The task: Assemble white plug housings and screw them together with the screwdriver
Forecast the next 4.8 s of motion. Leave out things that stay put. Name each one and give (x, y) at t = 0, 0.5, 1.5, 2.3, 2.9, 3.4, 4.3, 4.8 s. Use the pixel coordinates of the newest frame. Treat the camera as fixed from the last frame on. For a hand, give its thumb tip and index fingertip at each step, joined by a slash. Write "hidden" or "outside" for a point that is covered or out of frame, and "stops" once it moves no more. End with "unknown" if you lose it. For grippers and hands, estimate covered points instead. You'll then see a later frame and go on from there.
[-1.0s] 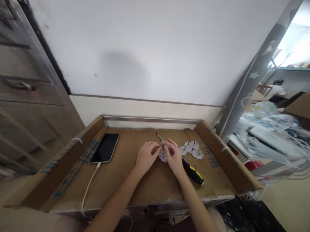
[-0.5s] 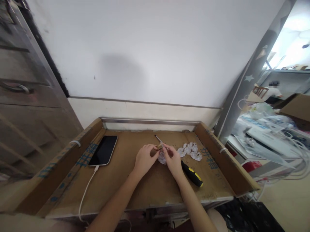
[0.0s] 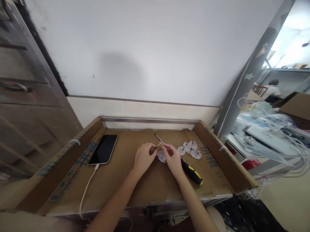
black and yellow screwdriver: (183, 163) (183, 163) (183, 163) (183, 163) (185, 162) (186, 161) (186, 162) (205, 153)
clear round plastic cover: (161, 146) (166, 143) (166, 148) (167, 158) stops
left hand: (156, 150)/(156, 149) (156, 150)/(156, 150) (152, 148)/(152, 149) (160, 156)/(161, 154) (148, 149)/(149, 146) (152, 148)/(152, 149) (153, 149)/(155, 149) (159, 152)/(159, 151)
right hand: (163, 148)/(161, 144) (166, 146)/(165, 142) (169, 147)/(168, 143) (174, 159)/(173, 156) (191, 170)/(190, 164) (192, 168)/(190, 163) (191, 168)/(190, 163) (212, 152)/(220, 146)

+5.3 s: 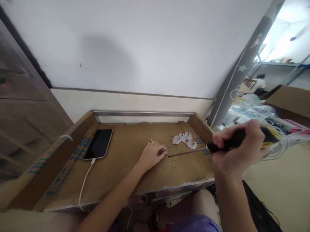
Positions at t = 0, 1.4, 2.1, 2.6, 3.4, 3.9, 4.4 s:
black and yellow screwdriver: (211, 147) (194, 125) (190, 120) (188, 119) (199, 116) (194, 120) (199, 116)
right hand: (249, 120)/(243, 132) (211, 95)/(204, 105) (205, 93)/(194, 102) (205, 97)/(191, 104) (227, 90)/(200, 105) (223, 88)/(196, 108) (235, 93)/(200, 111)

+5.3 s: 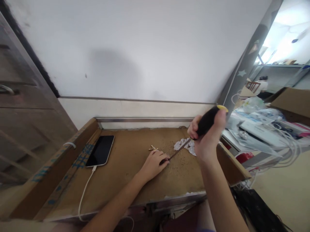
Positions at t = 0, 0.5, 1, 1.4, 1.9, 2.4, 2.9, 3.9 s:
black and yellow screwdriver: (199, 131) (201, 134) (209, 138) (216, 147) (205, 142) (203, 149) (205, 148) (200, 148)
right hand: (234, 107)/(204, 119) (232, 116)/(207, 123) (248, 123)/(216, 125) (256, 136)/(221, 140) (242, 126)/(214, 130) (224, 125)/(218, 137) (226, 124)/(219, 135) (228, 124)/(218, 137)

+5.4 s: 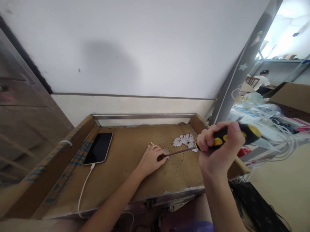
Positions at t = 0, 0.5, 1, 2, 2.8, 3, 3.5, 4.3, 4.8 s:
black and yellow screwdriver: (201, 146) (200, 146) (200, 148) (198, 142) (189, 132) (191, 132) (191, 137) (185, 137) (187, 135)
right hand: (232, 121)/(219, 134) (229, 120)/(218, 133) (223, 123)/(212, 135) (220, 112)/(209, 129) (199, 109)/(200, 112) (198, 111)/(198, 108) (201, 125)/(201, 124) (185, 123)/(185, 122) (186, 119)/(188, 121)

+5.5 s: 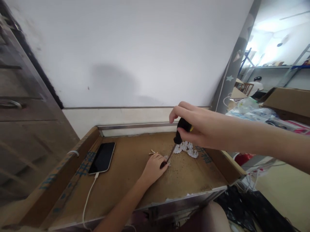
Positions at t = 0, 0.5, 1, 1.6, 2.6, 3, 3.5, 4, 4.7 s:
black and yellow screwdriver: (178, 139) (178, 142) (178, 139) (175, 140) (176, 138) (178, 140) (180, 136) (182, 135) (186, 138)
right hand: (179, 129)/(173, 125) (177, 132)/(175, 128) (176, 129)/(177, 125) (175, 133)/(172, 128) (176, 131)/(172, 127) (177, 127)/(177, 126) (182, 126)/(176, 119) (189, 126)/(183, 118) (189, 130)/(189, 125)

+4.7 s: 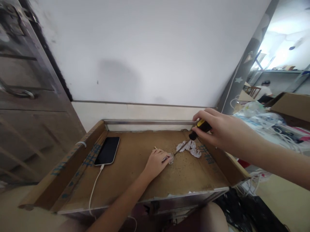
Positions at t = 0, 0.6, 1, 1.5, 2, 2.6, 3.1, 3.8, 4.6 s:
black and yellow screwdriver: (193, 135) (183, 163) (181, 161) (181, 160) (181, 160) (181, 160) (182, 160) (185, 155) (201, 141)
left hand: (170, 157)/(169, 158) (156, 149)/(155, 151) (154, 148)/(154, 147) (154, 149)/(153, 148) (155, 150)/(155, 151) (159, 150)/(160, 149) (172, 159)/(174, 160) (171, 159)/(173, 160) (171, 160)/(171, 161)
right hand: (197, 128)/(197, 123) (188, 170)/(189, 164) (184, 167)/(185, 163) (185, 167)/(185, 164) (184, 167)/(185, 164) (184, 167)/(185, 163) (185, 167)/(185, 163) (192, 163)/(192, 152) (214, 114)/(217, 126)

